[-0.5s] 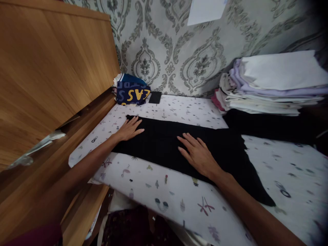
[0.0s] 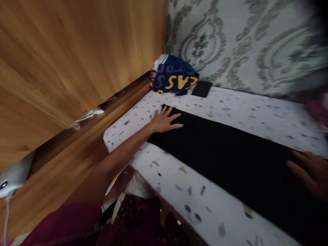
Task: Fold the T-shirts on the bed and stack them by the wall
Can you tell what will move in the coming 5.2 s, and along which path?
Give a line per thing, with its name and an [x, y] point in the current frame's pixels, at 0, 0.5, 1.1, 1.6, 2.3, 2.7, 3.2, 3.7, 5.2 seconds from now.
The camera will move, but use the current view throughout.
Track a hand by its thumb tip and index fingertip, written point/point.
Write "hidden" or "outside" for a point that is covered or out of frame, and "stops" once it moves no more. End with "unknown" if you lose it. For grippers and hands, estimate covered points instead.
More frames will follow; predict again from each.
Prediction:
black T-shirt: [225, 159] [225, 159] [225, 159] [222, 148] [212, 146] [209, 143] [206, 142] [200, 146] [190, 130]
left hand: [183, 125]/[180, 114] [182, 124]/[180, 113] outside outside [227, 122]/[234, 121] [228, 122]/[231, 118] [215, 119]/[222, 118] [263, 150]/[268, 140] [189, 105]/[188, 105]

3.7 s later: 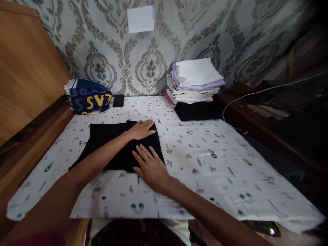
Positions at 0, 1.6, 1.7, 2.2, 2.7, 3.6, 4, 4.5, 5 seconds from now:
black T-shirt: [125, 149] [110, 142] [110, 143] [108, 146] [104, 145] [104, 145] [105, 146] [138, 142] [197, 88]
left hand: [155, 131]/[156, 123] [106, 120]/[107, 121] [103, 121]/[104, 120] [102, 125]/[102, 122] [103, 124]/[103, 117] [113, 125]/[114, 121] [114, 127]/[113, 125] [120, 134]/[122, 130] [173, 84]/[171, 75]
right hand: [133, 166]/[132, 151] [91, 161]/[88, 160] [89, 165]/[87, 162] [110, 169]/[109, 161] [116, 141]/[114, 142] [115, 159]/[122, 140] [111, 165]/[116, 162] [155, 142]/[155, 140] [218, 89]/[218, 83]

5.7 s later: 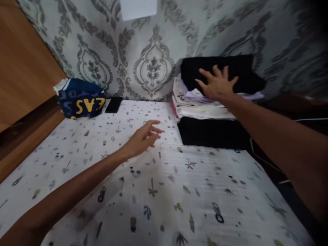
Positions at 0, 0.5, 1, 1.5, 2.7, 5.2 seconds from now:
black T-shirt: [221, 72] [213, 75] stops
navy T-shirt with yellow lettering: [82, 105] [82, 105] [82, 105] [84, 108] [111, 172] [137, 172]
left hand: [159, 133]/[160, 123] [93, 130]/[95, 128] [88, 109]/[90, 107] [79, 106]/[80, 105] outside unknown
right hand: [193, 78]/[202, 72] [188, 112]/[188, 106] [182, 143]/[177, 134] [163, 184]/[161, 172] [118, 200]/[117, 204] [173, 200]/[162, 185]

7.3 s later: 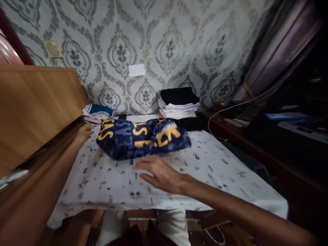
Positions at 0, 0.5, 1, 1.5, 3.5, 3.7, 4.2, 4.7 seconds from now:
navy T-shirt with yellow lettering: [139, 139] [135, 149] [139, 155] [145, 161] [140, 156] stops
left hand: [97, 128]/[94, 127] [105, 157]/[101, 155] [95, 167]/[88, 170] [114, 134]/[111, 136] [116, 157]/[118, 157] [140, 144]/[141, 139] [118, 135]/[118, 131] [117, 130]/[116, 131]
right hand: [142, 171]/[134, 169] [169, 158]/[168, 156] [176, 185]/[180, 192] [158, 131]/[160, 131] [162, 157]/[159, 160] [144, 141]/[143, 135] [162, 128]/[163, 130] [154, 118]/[158, 121]

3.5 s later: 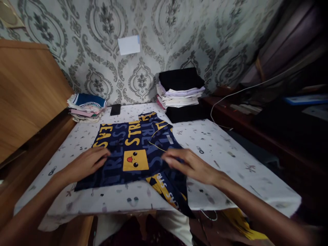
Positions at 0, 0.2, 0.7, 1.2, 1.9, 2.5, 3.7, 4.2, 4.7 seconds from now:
navy T-shirt with yellow lettering: [136, 153] [136, 153] [136, 153] [138, 152] [137, 158] [139, 158] [136, 154] [134, 146] [133, 146]
left hand: [108, 158]/[111, 157] [137, 138]/[138, 132] [111, 129]/[111, 124] [110, 124]/[109, 125] [100, 134]/[103, 133] [110, 135]/[110, 129] [86, 177]/[88, 176] [97, 150]/[94, 147] [97, 151]/[96, 148]
right hand: [163, 158]/[158, 160] [140, 135]/[139, 128] [161, 118]/[161, 120] [151, 107]/[156, 110] [170, 137]/[163, 138] [158, 126]/[157, 121] [186, 194]/[177, 189] [169, 129]/[167, 128] [167, 146]/[168, 138]

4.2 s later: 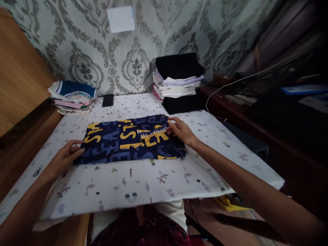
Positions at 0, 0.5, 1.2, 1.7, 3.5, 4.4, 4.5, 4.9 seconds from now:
navy T-shirt with yellow lettering: [130, 139] [129, 140] [128, 139] [129, 139] [137, 138] [145, 136] stops
left hand: [89, 147]/[85, 143] [89, 148]/[88, 144] [89, 148]/[88, 143] [89, 148]/[87, 143] [95, 126]/[91, 125] [133, 117]/[131, 116] [136, 117]/[132, 117] [134, 123]/[135, 120]
right hand: [167, 121]/[165, 120] [165, 139]/[166, 130] [165, 129]/[160, 123] [147, 140]/[143, 131] [80, 160]/[80, 158] [134, 150]/[136, 144] stops

